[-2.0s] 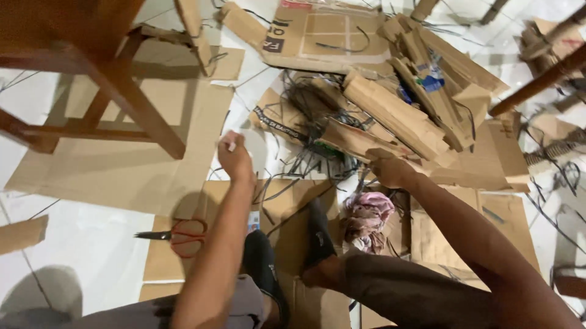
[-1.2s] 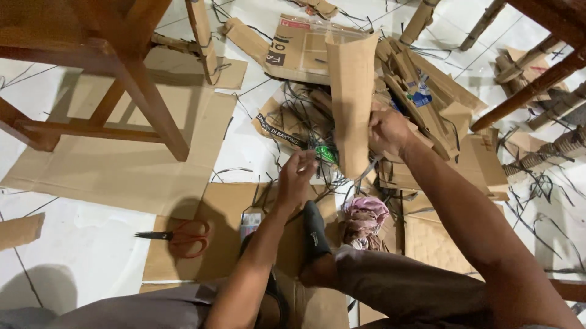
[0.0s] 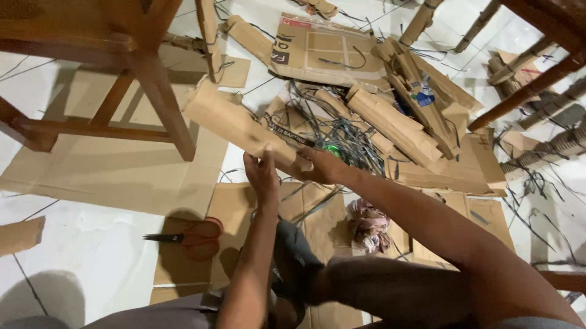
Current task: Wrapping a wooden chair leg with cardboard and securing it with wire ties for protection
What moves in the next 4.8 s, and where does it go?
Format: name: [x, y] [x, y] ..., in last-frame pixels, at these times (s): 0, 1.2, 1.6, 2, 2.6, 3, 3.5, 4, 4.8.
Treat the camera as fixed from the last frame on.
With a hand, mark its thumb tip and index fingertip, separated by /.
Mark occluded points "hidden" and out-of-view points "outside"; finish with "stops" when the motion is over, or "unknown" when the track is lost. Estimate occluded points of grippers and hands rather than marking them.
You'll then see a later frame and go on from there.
curved brown cardboard sleeve: [245, 130] [157, 148] [170, 138] [167, 120] [169, 116] [176, 107] [156, 107] [164, 120] [177, 129]
left hand: [270, 150]/[260, 150] [184, 140]/[143, 154] [190, 128]/[147, 137] [190, 126]/[155, 128] [191, 125]/[149, 126] [184, 114]/[165, 92] [175, 117]/[147, 89] [197, 153]/[165, 149] [184, 163]/[178, 153]
right hand: [300, 177]/[297, 154] [202, 153]/[204, 152] [203, 156]/[203, 152] [191, 123]/[184, 99] [172, 123]/[176, 101] [173, 122]/[180, 97] [135, 114]/[150, 89] [135, 116]/[147, 91] [139, 124]/[152, 97]

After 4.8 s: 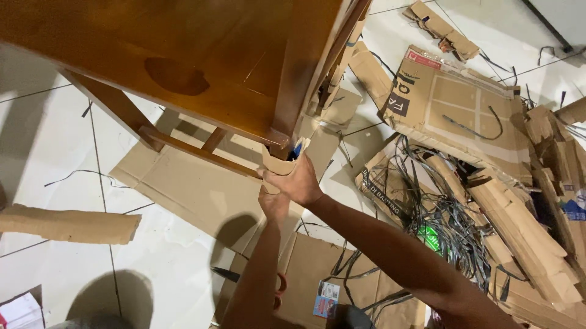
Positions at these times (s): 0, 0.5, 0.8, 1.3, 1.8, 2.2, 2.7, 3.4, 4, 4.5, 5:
curved brown cardboard sleeve: [280, 164] [284, 168] [276, 163] [281, 162] [277, 165] [280, 164] [276, 161] [277, 160] [278, 168] [278, 179] [278, 179]
left hand: [269, 187]/[266, 173] [258, 194]/[254, 182] [284, 172]/[258, 160] [290, 172]/[286, 173] [293, 179]/[291, 163] [297, 174]/[292, 155] [296, 168]/[288, 145] [285, 163]/[272, 137] [296, 183]/[254, 143] [290, 197]/[249, 166] [334, 215]/[330, 209]
right hand: [259, 175]/[278, 145] [258, 171]/[280, 147] [261, 172]/[280, 147] [267, 176]/[284, 134] [268, 170]/[279, 143] [269, 167]/[280, 144] [260, 165]/[275, 139] [260, 169]/[281, 137] [266, 187]/[287, 138] [314, 189]/[318, 163] [376, 219]/[375, 217]

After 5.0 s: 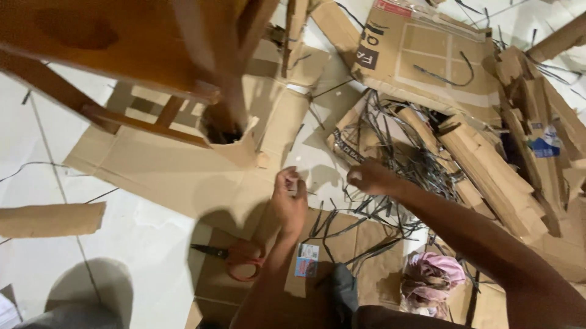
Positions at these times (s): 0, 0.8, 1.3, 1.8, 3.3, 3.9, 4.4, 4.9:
curved brown cardboard sleeve: [236, 149] [236, 149] [236, 149] [236, 149] [236, 149] [236, 149] [239, 159] [240, 135]
black plastic tie strip: hidden [313, 181] [307, 167] [351, 210] [320, 187] [315, 184] [298, 142] [271, 136]
left hand: [302, 181]/[297, 175] [310, 173]/[313, 172] [309, 170]/[308, 170] [347, 200]/[347, 197] [312, 184]/[313, 184] [305, 190]/[307, 185] [262, 158]/[213, 148] [256, 129]/[232, 116]
right hand: [349, 179]/[348, 177] [327, 195]/[328, 197] [318, 185]/[317, 182] [392, 222]/[393, 218] [370, 220]/[367, 215] [330, 186]/[327, 185] [314, 153]/[306, 146] [280, 140]/[274, 133]

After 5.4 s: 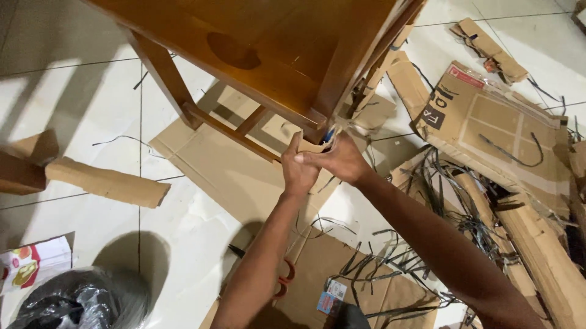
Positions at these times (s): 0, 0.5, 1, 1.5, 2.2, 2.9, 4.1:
black plastic tie strip: [325, 181] [281, 142] [294, 157] [291, 178] [307, 166] stops
left hand: [323, 151]/[309, 133] [287, 150]/[290, 134] [289, 145]/[291, 140] [296, 166]/[297, 165] [305, 164]/[306, 164] [310, 167]/[308, 167] [307, 176]/[299, 159]
right hand: [302, 161]/[310, 139] [293, 161]/[297, 140] [297, 161]/[300, 145] [301, 158]/[304, 154] [322, 160]/[326, 163] [314, 184]/[314, 188] [320, 178]/[318, 174]

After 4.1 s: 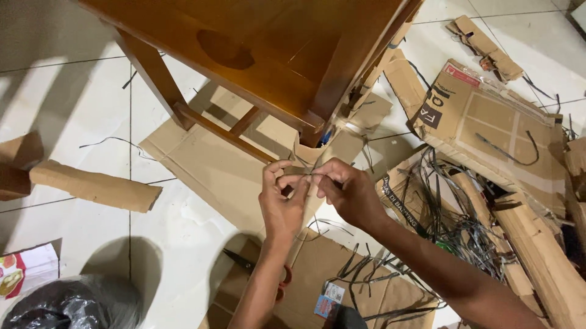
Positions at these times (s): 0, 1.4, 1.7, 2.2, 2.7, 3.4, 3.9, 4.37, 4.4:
black plastic tie strip: [305, 172] [295, 166] [300, 166] [297, 163] [300, 166] [300, 163] [303, 157] stops
left hand: [305, 178]/[297, 161] [281, 171]/[293, 173] [274, 164]/[286, 163] [293, 166]/[290, 167] [307, 174]/[299, 169] [284, 161]/[293, 171] [282, 159]/[291, 172] [265, 158]/[274, 165] [264, 157]/[274, 163]
right hand: [319, 180]/[316, 175] [307, 174]/[305, 176] [312, 171]/[310, 173] [313, 168]/[311, 175] [311, 171]/[307, 171] [313, 167]/[313, 167] [326, 155]/[326, 158] [326, 160]/[324, 163] [326, 160]/[324, 164]

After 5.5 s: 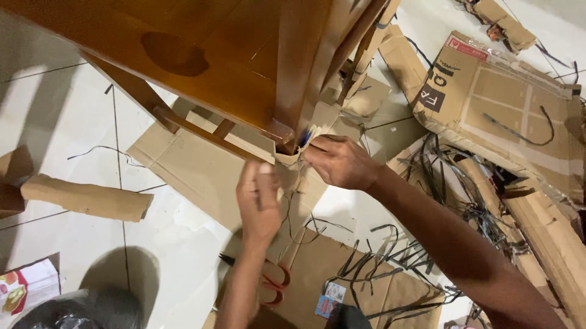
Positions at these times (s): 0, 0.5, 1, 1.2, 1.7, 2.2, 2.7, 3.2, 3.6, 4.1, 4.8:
black plastic tie strip: [291, 164] [290, 163] [296, 163] [294, 171] [284, 174] [284, 170] [287, 170] [293, 170] stops
left hand: [260, 163]/[270, 175] [254, 151]/[267, 162] [257, 175]/[275, 185] [250, 172]/[269, 185] [266, 194]/[282, 202] [268, 186]/[282, 187] [280, 171]/[280, 172] [284, 174]/[286, 172] [282, 175]/[286, 175] [282, 180]/[285, 177] [290, 190]/[294, 188]
right hand: [308, 159]/[317, 162] [312, 160]/[321, 165] [321, 159]/[309, 161] [324, 178]/[308, 173] [303, 178]/[290, 172] [296, 173]/[288, 175] [291, 174]/[288, 176] [296, 175]/[298, 174] [294, 176]/[292, 170] [295, 177]/[297, 170] [304, 174]/[301, 167]

